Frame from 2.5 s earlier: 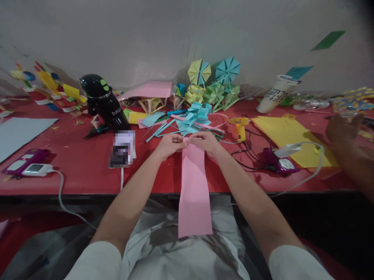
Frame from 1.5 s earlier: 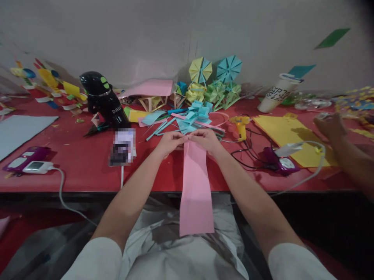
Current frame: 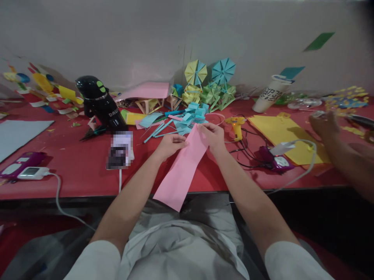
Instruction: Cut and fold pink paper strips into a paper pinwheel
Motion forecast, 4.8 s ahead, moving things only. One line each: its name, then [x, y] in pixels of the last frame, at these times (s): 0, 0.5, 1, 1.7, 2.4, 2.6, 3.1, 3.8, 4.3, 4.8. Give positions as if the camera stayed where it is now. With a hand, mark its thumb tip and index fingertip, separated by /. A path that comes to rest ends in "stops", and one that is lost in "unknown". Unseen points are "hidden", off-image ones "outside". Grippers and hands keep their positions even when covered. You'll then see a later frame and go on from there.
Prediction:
pink paper strip: [183, 166] [185, 158] [184, 164] [187, 155] [195, 147] [195, 148] [181, 152] [185, 157] stops
left hand: [190, 145]/[187, 142] [187, 146]/[187, 140] [193, 139]/[189, 143] [186, 146]/[185, 145] [173, 146]/[171, 150] [171, 145]/[169, 150] [162, 144]/[163, 148] [178, 146]/[179, 148] [176, 148]/[176, 152] [169, 149]/[170, 152]
right hand: [198, 125]/[197, 127] [205, 122]/[205, 124] [200, 123]/[199, 126] [209, 119]/[210, 121] [222, 123]/[225, 127] [222, 125]/[225, 128] [197, 137]/[193, 132] [185, 146]/[186, 149] [186, 147]/[193, 151] [196, 149]/[202, 152]

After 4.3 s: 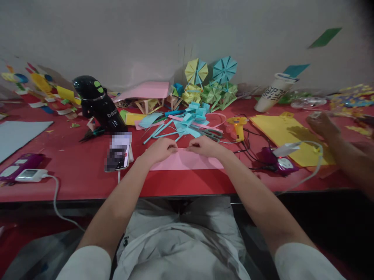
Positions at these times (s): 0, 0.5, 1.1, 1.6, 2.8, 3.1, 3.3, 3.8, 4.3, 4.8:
left hand: [176, 149]/[177, 153] [169, 151]/[170, 153] [160, 150]/[164, 151] [158, 147]/[162, 149] [167, 147]/[170, 149] [167, 147]/[171, 148] [167, 147]/[172, 147] [173, 149]/[177, 149] [166, 152]/[171, 154] [168, 160]/[173, 155]
right hand: [186, 148]/[193, 152] [196, 150]/[203, 153] [208, 149]/[211, 152] [212, 148]/[213, 149] [210, 145]/[209, 145] [202, 147]/[199, 145] [196, 147]/[192, 148] [189, 148]/[185, 149] [190, 149]/[188, 150] [197, 156]/[190, 155]

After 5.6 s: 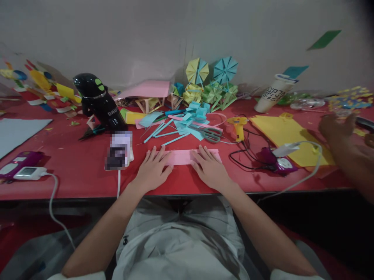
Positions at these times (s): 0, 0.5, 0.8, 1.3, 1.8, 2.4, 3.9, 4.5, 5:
left hand: [170, 166]/[171, 151] [176, 167]/[172, 152] [176, 168]/[176, 153] [174, 165]/[172, 150] [173, 152]/[174, 155] [171, 154]/[175, 153] [172, 173]/[168, 157] [176, 173]/[172, 157] [170, 169]/[170, 158]
right hand: [194, 162]/[193, 150] [198, 160]/[200, 148] [184, 162]/[182, 150] [204, 157]/[202, 147] [191, 150]/[187, 149] [192, 151]/[186, 152] [207, 165]/[205, 154] [187, 167]/[181, 155] [203, 162]/[198, 156]

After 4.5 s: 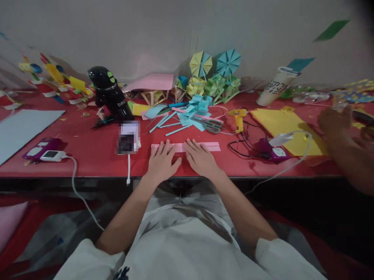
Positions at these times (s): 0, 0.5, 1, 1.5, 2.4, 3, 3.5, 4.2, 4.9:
left hand: [178, 159]/[174, 146] [172, 155]/[173, 146] [169, 145]/[173, 147] [169, 144]/[174, 145] [181, 164]/[180, 150] [173, 165]/[170, 150] stops
right hand: [188, 154]/[183, 144] [203, 150]/[199, 145] [199, 145]/[193, 143] [196, 144]/[191, 144] [188, 160]/[182, 149] [207, 157]/[203, 147] [189, 155]/[186, 148] [193, 158]/[191, 147] [207, 157]/[206, 146]

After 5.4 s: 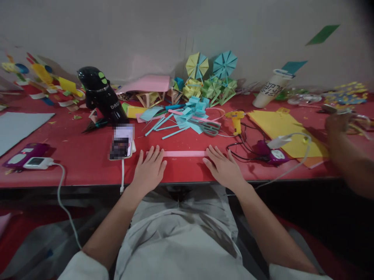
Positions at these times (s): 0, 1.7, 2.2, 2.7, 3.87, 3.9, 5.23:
pink paper strip: [182, 153] [187, 144] stops
yellow hot glue gun: [236, 117] [236, 117] [240, 114] [217, 125] [171, 142] [170, 142] [176, 141]
left hand: [164, 162]/[164, 150] [159, 149]/[165, 146] [152, 150]/[158, 139] [150, 148]/[154, 142] [151, 148]/[156, 145] stops
right hand: [206, 159]/[204, 150] [236, 125]/[242, 122] [236, 121]/[241, 120] [212, 136]/[215, 135] [173, 150]/[172, 148] [173, 150]/[171, 148] [179, 150]/[174, 148]

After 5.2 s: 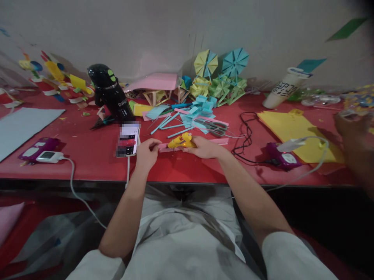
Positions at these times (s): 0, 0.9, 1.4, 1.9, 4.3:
yellow hot glue gun: [183, 141] [192, 140] [199, 139] [207, 139] [246, 115]
right hand: [184, 149]/[180, 148] [191, 149]/[191, 148] unknown

